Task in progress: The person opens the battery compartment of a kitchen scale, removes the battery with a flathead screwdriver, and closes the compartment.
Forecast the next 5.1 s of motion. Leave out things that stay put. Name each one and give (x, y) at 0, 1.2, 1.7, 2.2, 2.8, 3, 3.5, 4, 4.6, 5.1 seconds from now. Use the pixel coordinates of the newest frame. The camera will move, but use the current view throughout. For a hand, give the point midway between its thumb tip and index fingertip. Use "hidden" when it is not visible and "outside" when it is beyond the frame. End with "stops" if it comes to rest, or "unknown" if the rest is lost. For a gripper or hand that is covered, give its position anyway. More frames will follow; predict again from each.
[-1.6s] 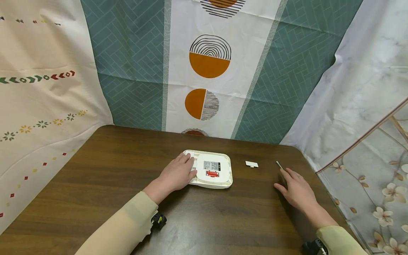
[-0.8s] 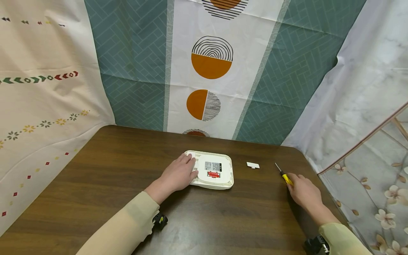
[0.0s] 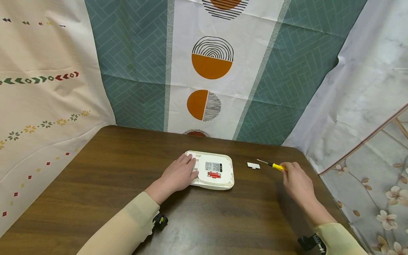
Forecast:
yellow-handled screwdriver: (275, 166) (240, 159) (235, 163) (236, 165) (237, 168) (237, 169) (235, 169) (234, 168) (236, 168) (239, 168)
right hand: (280, 169) (245, 162) (239, 164) (237, 166) (238, 169) (237, 169) (235, 171) (233, 169) (236, 169) (237, 169)

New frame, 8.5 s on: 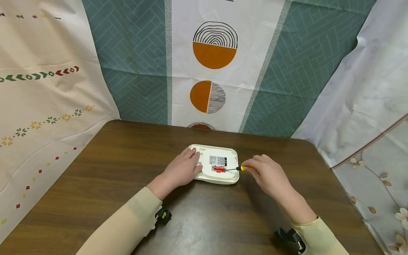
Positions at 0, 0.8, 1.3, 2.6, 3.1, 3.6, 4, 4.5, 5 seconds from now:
yellow-handled screwdriver: (242, 168) (237, 168) (239, 169) (243, 173) (244, 172) (246, 173) (249, 178) (264, 172) (273, 173)
right hand: (242, 169) (240, 169) (239, 168) (242, 171) (242, 171) (243, 174) (248, 179) (263, 175) (272, 175)

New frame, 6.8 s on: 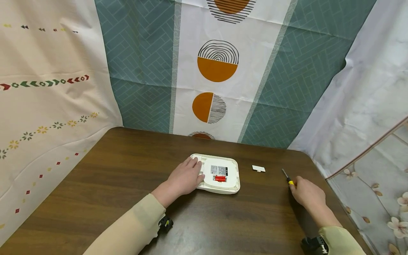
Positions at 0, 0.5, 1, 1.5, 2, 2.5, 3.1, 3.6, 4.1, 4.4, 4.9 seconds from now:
right hand: (293, 187) (292, 186) (281, 174) (262, 168) (244, 167) (231, 172) (223, 178) (222, 180) stops

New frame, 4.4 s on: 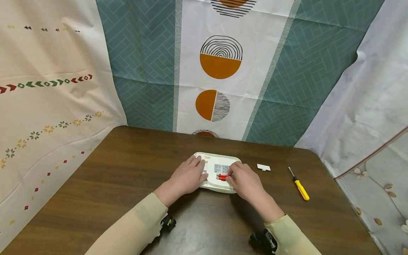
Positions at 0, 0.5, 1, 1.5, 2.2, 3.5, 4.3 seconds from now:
red battery: (224, 176) (224, 176) (224, 175) (225, 177) (228, 175) (269, 172) (282, 183)
right hand: (227, 179) (228, 180) (228, 181) (229, 178) (232, 181) (272, 180) (286, 189)

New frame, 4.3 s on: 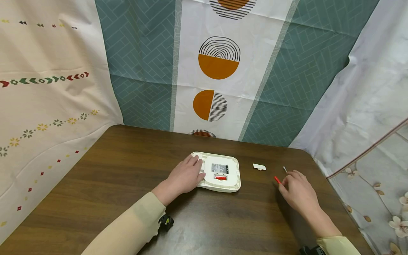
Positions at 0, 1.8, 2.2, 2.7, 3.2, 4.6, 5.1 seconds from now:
right hand: (281, 188) (279, 193) (279, 193) (276, 187) (260, 178) (223, 179) (221, 180)

